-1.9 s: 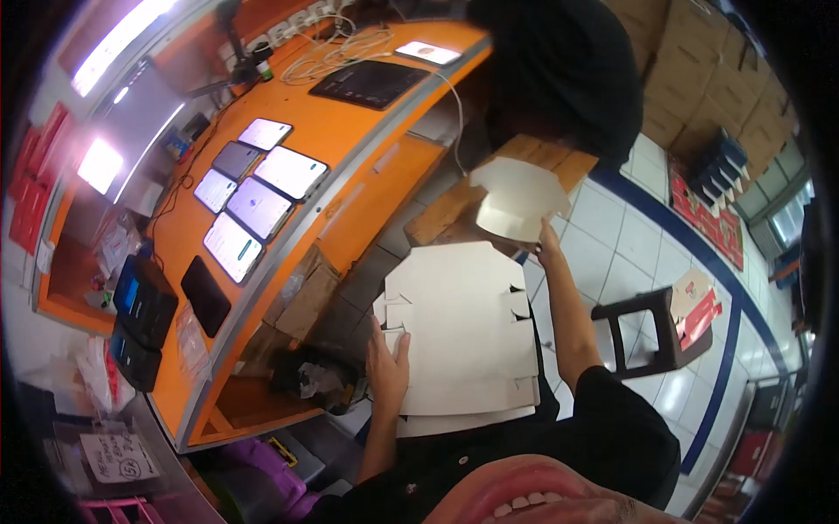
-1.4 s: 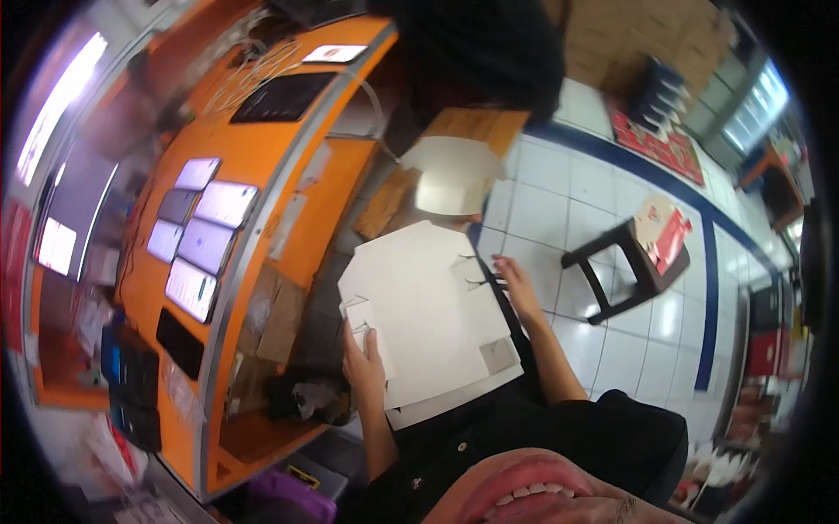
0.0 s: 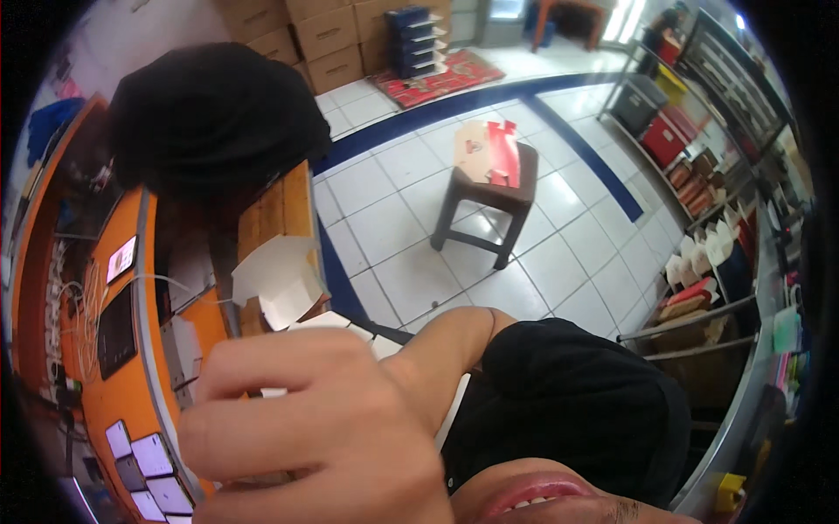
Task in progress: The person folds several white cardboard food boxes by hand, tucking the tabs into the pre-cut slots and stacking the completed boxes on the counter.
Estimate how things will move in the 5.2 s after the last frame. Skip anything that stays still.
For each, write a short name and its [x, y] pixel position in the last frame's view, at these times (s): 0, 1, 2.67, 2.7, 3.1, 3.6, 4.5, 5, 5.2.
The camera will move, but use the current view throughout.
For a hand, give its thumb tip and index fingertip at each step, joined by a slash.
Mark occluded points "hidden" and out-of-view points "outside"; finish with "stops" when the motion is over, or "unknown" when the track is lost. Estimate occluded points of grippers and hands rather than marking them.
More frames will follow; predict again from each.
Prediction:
white cardboard food box: [343, 330] [325, 417] [312, 410] [312, 410] [312, 416] [317, 408] [302, 410] [299, 402] [306, 406]
left hand: [323, 445]/[298, 447] [341, 449]/[317, 452] [371, 437]/[341, 426] [370, 436]/[344, 423] [352, 422]/[334, 426] [360, 373]/[366, 374] [352, 374]/[353, 369] [366, 377]/[362, 373] [370, 383]/[366, 374]
right hand: [166, 508]/[151, 478] [403, 360]/[399, 337] [396, 367]/[351, 355] [397, 365]/[350, 355] [400, 368]/[355, 362] [395, 374]/[357, 366] [385, 373]/[368, 355] [377, 367]/[377, 357] [369, 370]/[366, 352]

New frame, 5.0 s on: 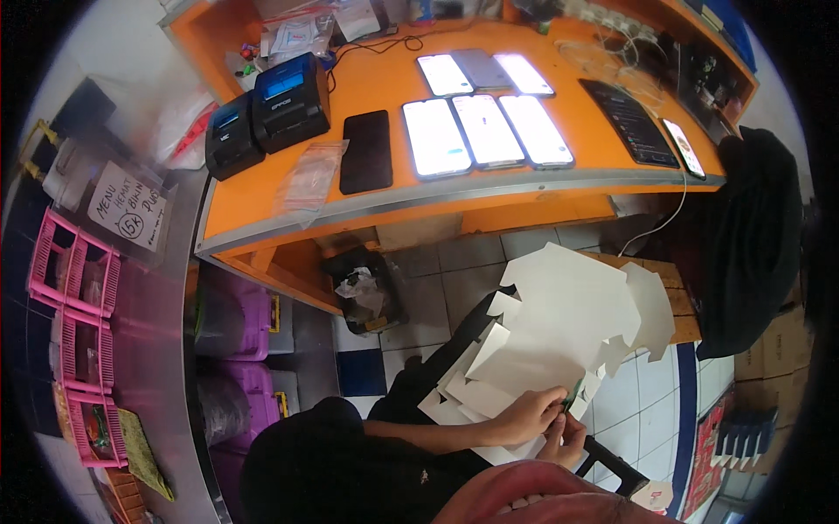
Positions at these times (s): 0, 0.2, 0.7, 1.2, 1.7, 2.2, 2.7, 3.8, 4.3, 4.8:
white cardboard food box: [556, 330] [552, 338] [556, 340] [573, 332] [593, 314] [602, 339] [569, 363] [548, 369] [541, 364] [541, 363]
left hand: [560, 407]/[561, 401] [556, 410]/[561, 406] [500, 331]/[485, 334] [538, 363]/[532, 346] [576, 349]/[567, 339] [563, 358]/[559, 357] [521, 332]/[514, 333] [508, 349]/[498, 345] [560, 412]/[556, 400] [560, 389]/[550, 396]
right hand: [562, 417]/[565, 414] [563, 409]/[571, 404] [572, 409]/[575, 396] [592, 409]/[597, 392] [538, 413]/[553, 406] [545, 402]/[556, 408] [503, 391]/[515, 381] [565, 395]/[585, 383] [593, 393]/[587, 397] [569, 399]/[567, 404]

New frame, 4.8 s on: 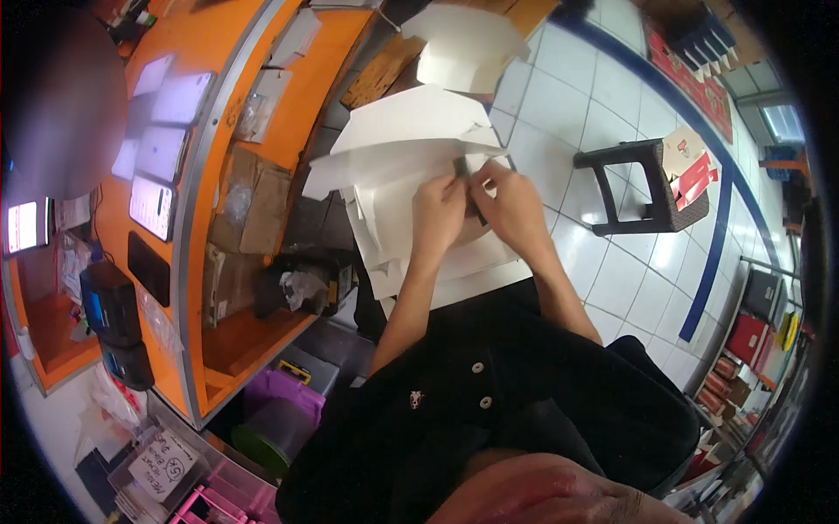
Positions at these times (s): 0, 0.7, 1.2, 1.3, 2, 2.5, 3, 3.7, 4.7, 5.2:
white cardboard food box: [406, 190] [484, 35] [455, 43] [460, 44] [452, 46] [443, 36] stops
white cardboard food box: hidden [439, 183] [439, 183] [439, 183] [439, 183] [439, 183] [436, 196] [446, 186] [441, 184] [429, 154]
left hand: [464, 176]/[469, 188] [355, 58]/[359, 63] [417, 46]/[416, 50] [415, 47]/[414, 51] [410, 49]/[407, 50] [348, 103]/[338, 101] [373, 229]/[358, 226] [388, 221]/[363, 212] [444, 228]/[406, 193] [375, 211]/[375, 198]
right hand: [477, 177]/[485, 180] [531, 48]/[528, 43] [497, 48]/[504, 46] [497, 52]/[499, 49] [487, 49]/[487, 50] [497, 88]/[506, 88] [504, 203]/[524, 166] [524, 185]/[535, 175] [515, 199]/[531, 163] [512, 193]/[533, 167]

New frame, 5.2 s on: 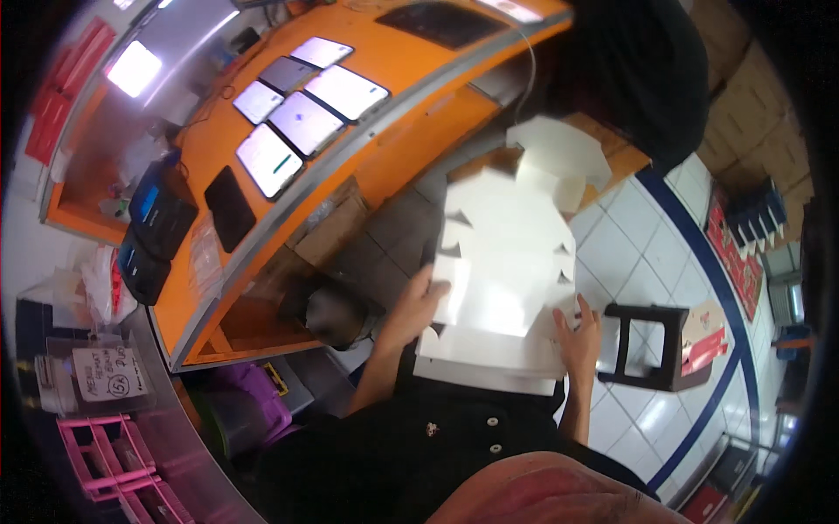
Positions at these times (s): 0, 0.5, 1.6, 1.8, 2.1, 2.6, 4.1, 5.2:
white cardboard food box: [505, 255] [504, 269] [499, 268] [499, 269] [503, 267] [503, 258] [509, 235] [515, 267]
left hand: [445, 282]/[448, 271] [454, 298]/[453, 270] [509, 302]/[493, 271] [526, 294]/[517, 289] [527, 291]/[532, 292] [532, 296]/[542, 281] [487, 273]/[482, 258] [460, 240]/[467, 247]
right hand: [556, 313]/[580, 298] [559, 311]/[573, 299] [542, 331]/[536, 299] [543, 341]/[540, 305] [544, 345]/[550, 307] [543, 330]/[552, 306] [567, 298]/[580, 283] [495, 323]/[505, 311]

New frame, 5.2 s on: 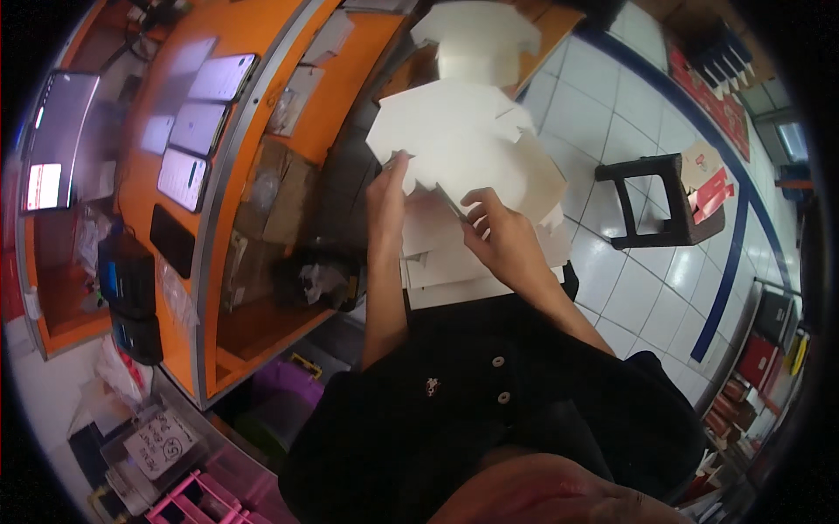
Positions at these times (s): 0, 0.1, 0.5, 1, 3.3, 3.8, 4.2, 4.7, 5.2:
white cardboard food box: [469, 160] [464, 158] [479, 155] [480, 167] [463, 44] [459, 50] [471, 44] stops
white cardboard food box: hidden hidden hidden hidden [472, 186] [472, 186] [472, 186] [461, 190] [457, 206]
stack of flat white box blanks: [452, 269] [452, 269] [452, 269] [452, 269] [452, 269] [452, 269] [452, 269] [468, 254] [451, 306]
left hand: [399, 155]/[414, 159] [407, 161]/[411, 174] [434, 183]/[432, 181] [425, 198]/[416, 201] [423, 51]/[422, 51] [427, 49]/[425, 51] [397, 83]/[385, 81] [401, 233]/[382, 219] [403, 259]/[381, 231]
right hand: [467, 226]/[473, 209] [463, 230]/[465, 214] [463, 216]/[463, 210] [453, 213]/[458, 189] [509, 38]/[506, 39] [503, 47]/[509, 54] [523, 85]/[535, 89] [531, 219]/[547, 193] [525, 226]/[537, 191]

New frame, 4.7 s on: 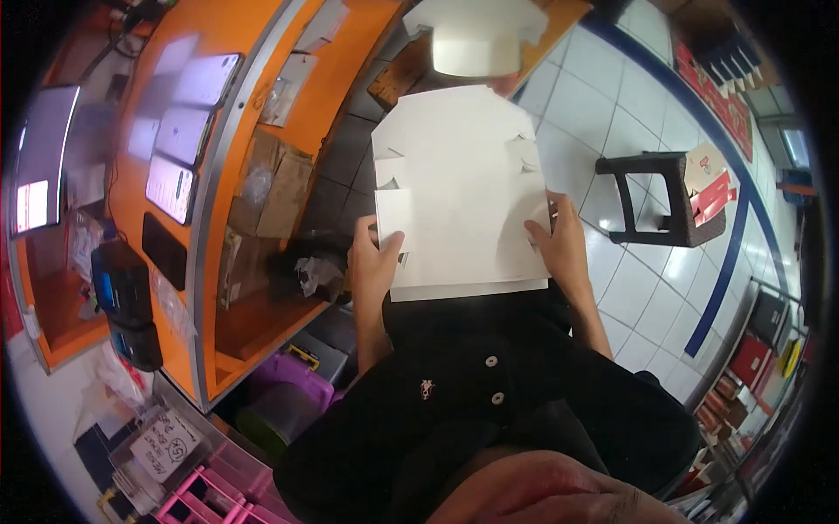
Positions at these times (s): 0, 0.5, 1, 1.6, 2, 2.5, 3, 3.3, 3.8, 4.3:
white cardboard food box: [459, 187] [455, 203] [420, 218] [401, 217] [400, 218] [395, 226] [392, 223] [387, 220] [376, 209] [386, 210]
stack of flat white box blanks: [467, 286] [473, 302] [455, 334] [440, 326] [430, 324] [405, 324] [388, 316] stops
left hand: [397, 233]/[377, 218] [399, 259]/[376, 228] [388, 299]/[349, 260] [377, 291]/[338, 258] [374, 298]/[335, 268] [371, 296]/[318, 278] [360, 277]/[322, 270] [330, 281]/[325, 275] [353, 282]/[336, 280] [375, 270]/[366, 257]
right hand: [531, 222]/[549, 195] [524, 230]/[539, 193] [504, 244]/[509, 195] [479, 212]/[484, 188] [477, 213]/[484, 195] [464, 221]/[460, 171] [459, 217]/[451, 171] [455, 211]/[462, 171] [445, 217]/[446, 183] [453, 241]/[420, 211]

